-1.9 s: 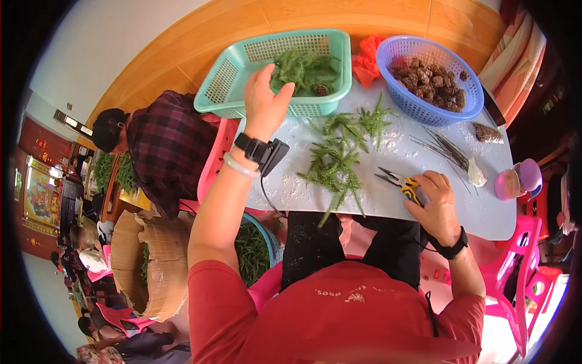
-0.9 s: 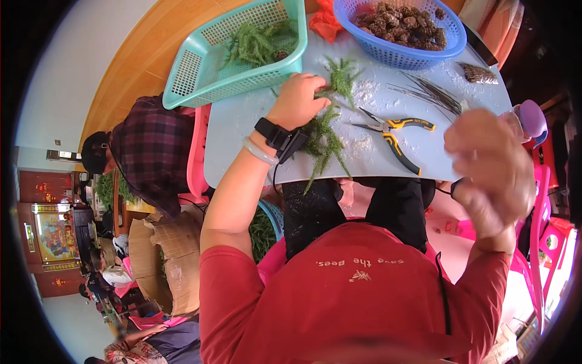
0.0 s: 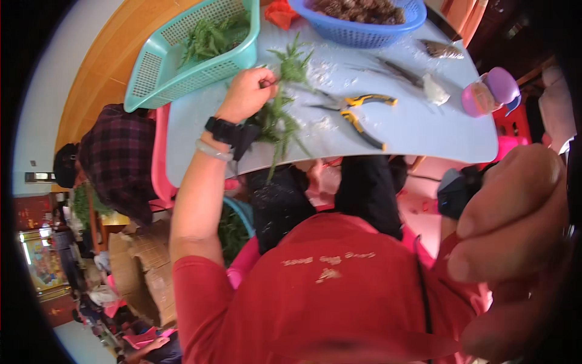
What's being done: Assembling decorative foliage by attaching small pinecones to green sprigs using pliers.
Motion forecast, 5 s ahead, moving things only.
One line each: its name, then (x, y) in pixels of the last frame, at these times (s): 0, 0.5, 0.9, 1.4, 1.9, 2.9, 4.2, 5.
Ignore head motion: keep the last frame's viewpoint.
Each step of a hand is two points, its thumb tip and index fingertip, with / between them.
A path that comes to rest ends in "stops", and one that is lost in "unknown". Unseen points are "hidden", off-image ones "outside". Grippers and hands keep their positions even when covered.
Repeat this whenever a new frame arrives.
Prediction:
green branching fir sprig: (292, 66) (292, 66) (292, 66) (292, 66) (292, 66) (292, 66) (326, 105) (344, 150)
left hand: (272, 89)/(269, 86) (271, 93)/(269, 87) (269, 93)/(267, 88) (265, 81)/(264, 78) (263, 84)/(261, 80) (262, 80)/(263, 66) (282, 102)/(304, 94) (315, 163)/(300, 96)
right hand: (427, 340)/(428, 349) (394, 320)/(402, 313) (391, 298)/(413, 279) (377, 190)/(371, 178) (412, 153)/(417, 144) (352, 201)/(348, 187) (363, 133)/(357, 92) (349, 165)/(352, 146)

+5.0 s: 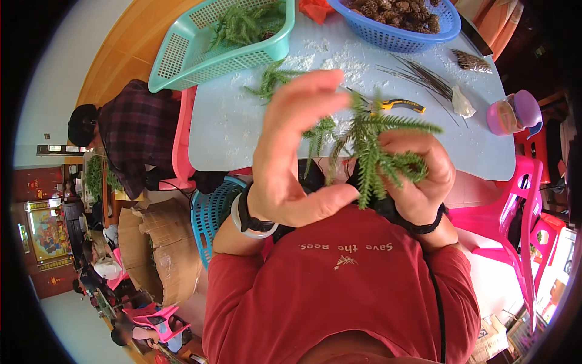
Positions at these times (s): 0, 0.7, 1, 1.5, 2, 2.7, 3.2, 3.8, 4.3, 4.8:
green branching fir sprig: (377, 150) (361, 166) (361, 157) (343, 161) (347, 172) (341, 181) (340, 186) (337, 178) (323, 153) (343, 159)
left hand: (351, 160)/(342, 90) (339, 187)/(335, 115) (333, 180)/(324, 103) (311, 167)/(305, 113) (331, 169)/(331, 145) (321, 174)/(322, 152) (320, 174)/(329, 159) (328, 173)/(322, 168) (294, 146)/(293, 144) (317, 159)/(310, 153)
right hand: (380, 166)/(386, 147) (377, 174)/(377, 151) (382, 146)/(376, 125) (368, 156)/(365, 120) (356, 169)/(357, 140) (357, 181)/(362, 164) (352, 187)/(359, 172) (351, 172)/(349, 149) (352, 175)/(347, 150) (339, 184)/(334, 155)

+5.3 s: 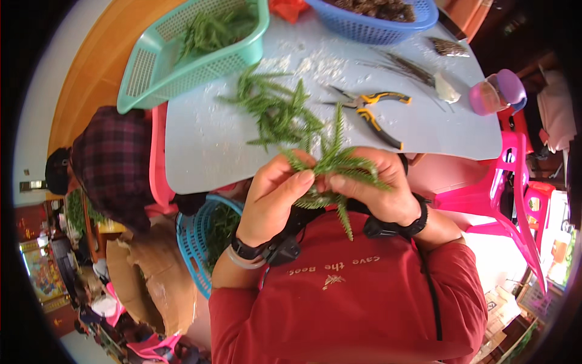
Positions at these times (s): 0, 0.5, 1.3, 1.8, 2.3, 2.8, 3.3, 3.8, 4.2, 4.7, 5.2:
green branching fir sprig: (333, 171) (305, 162) (301, 151) (299, 149) (304, 144) (302, 143) (312, 143) (301, 138) (308, 133) (330, 160) (326, 167)
small brown wired pinecone: hidden hidden hidden hidden hidden hidden outside (400, 8) (381, 132) (375, 192) (365, 196)
left hand: (309, 173)/(316, 163) (291, 162)/(294, 156) (291, 156)/(292, 153) (287, 153)/(288, 152) (293, 147)/(292, 148) (292, 146)/(291, 147) (302, 143)/(300, 146) (285, 141)/(288, 128) (292, 148)/(290, 128) (311, 182)/(308, 151) (315, 189)/(303, 163)
right hand: (336, 180)/(328, 177) (378, 85)/(374, 69) (391, 6)/outside (381, 4)/(376, 2) outside (378, 15)/(381, 13) outside outside (386, 156)/(370, 119) (364, 204)/(365, 177) (356, 204)/(356, 181)

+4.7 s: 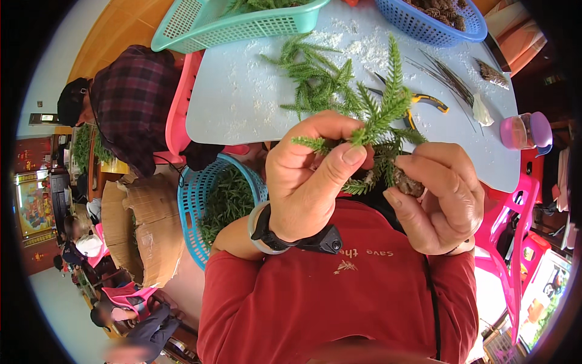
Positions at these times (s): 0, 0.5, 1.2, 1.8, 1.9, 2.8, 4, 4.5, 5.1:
yellow and black needle-nose pliers: (408, 101) (408, 101) (408, 101) (408, 101) (408, 101) (408, 101) (408, 101) (408, 101) (417, 131)
green branching fir sprig: (375, 136) (371, 142) (358, 149) (355, 145) (353, 142) (353, 148) (351, 148) (347, 137) (345, 185)
small brown wired pinecone: (408, 181) (398, 182) (371, 181) hidden hidden hidden hidden (341, 153) (324, 199)
left hand: (351, 153)/(355, 122) (354, 161)/(348, 132) (338, 171)/(329, 163) (343, 174)/(341, 169) (345, 175)/(345, 169) (353, 167)/(346, 152) (343, 144)/(337, 137) (333, 136)/(327, 132) (330, 174)/(325, 169)
right hand: (392, 191)/(405, 162) (385, 190)/(396, 164) (356, 186)/(368, 166) (364, 171)/(359, 137) (364, 171)/(356, 135) (355, 175)/(351, 141) (346, 168)/(347, 131) (408, 135)/(422, 90) (431, 163)/(405, 115)

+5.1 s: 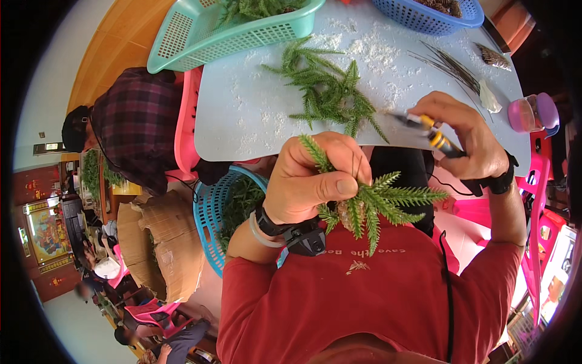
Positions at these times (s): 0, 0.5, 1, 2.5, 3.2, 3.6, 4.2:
yellow and black needle-nose pliers: (431, 130) (410, 156) (402, 147) (413, 137) (415, 134) (417, 143) (419, 145)
green branching fir sprig: (367, 198) (372, 203) (350, 154) (352, 135) (348, 106) (366, 145) (365, 124)
small brown wired pinecone: (347, 215) (352, 222) hidden (334, 130) (348, 153) (354, 164) (359, 142)
left hand: (352, 190)/(345, 184) (360, 194)/(354, 185) (352, 160)/(343, 156) (347, 147)/(338, 127) (350, 125)/(367, 114) (351, 107)/(377, 102) (367, 141)/(368, 97)
right hand: (446, 161)/(417, 114) (431, 172)/(400, 136) (420, 185)/(403, 135) (433, 174)/(414, 132) (431, 176)/(413, 135) (433, 178)/(418, 134) (433, 174)/(425, 135)

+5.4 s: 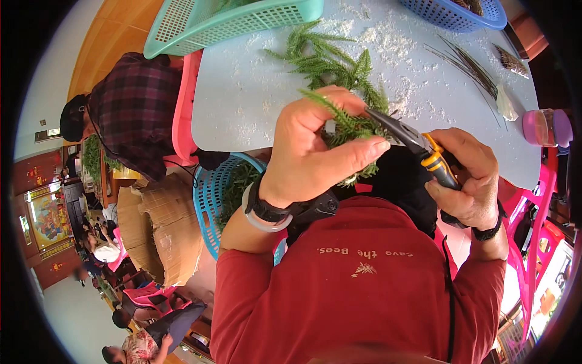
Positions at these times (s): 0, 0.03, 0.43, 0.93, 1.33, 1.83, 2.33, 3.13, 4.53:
yellow and black needle-nose pliers: (427, 149) (429, 149) (425, 149) (436, 157) (427, 152) (431, 151) (421, 148) (433, 161) (434, 156)
green branching fir sprig: (355, 136) (355, 133) (356, 138) (363, 184) (368, 165) (368, 178) (354, 129) (370, 174) (374, 182)
small brown wired pinecone: hidden hidden hidden hidden hidden hidden (335, 139) (341, 154) hidden
left hand: (372, 154)/(366, 107) (373, 153)/(371, 113) (381, 134)/(371, 124) (378, 171)/(387, 145) (363, 137)/(370, 131) (367, 152)/(391, 123) (371, 131)/(350, 104) (374, 176)/(368, 152) (365, 152)/(367, 131)
right hand: (433, 184)/(429, 139) (433, 184)/(429, 140) (432, 185)/(429, 138) (448, 177)/(437, 127) (436, 186)/(430, 137) (441, 191)/(429, 139) (427, 187)/(424, 139) (443, 183)/(439, 134) (443, 179)/(437, 131)

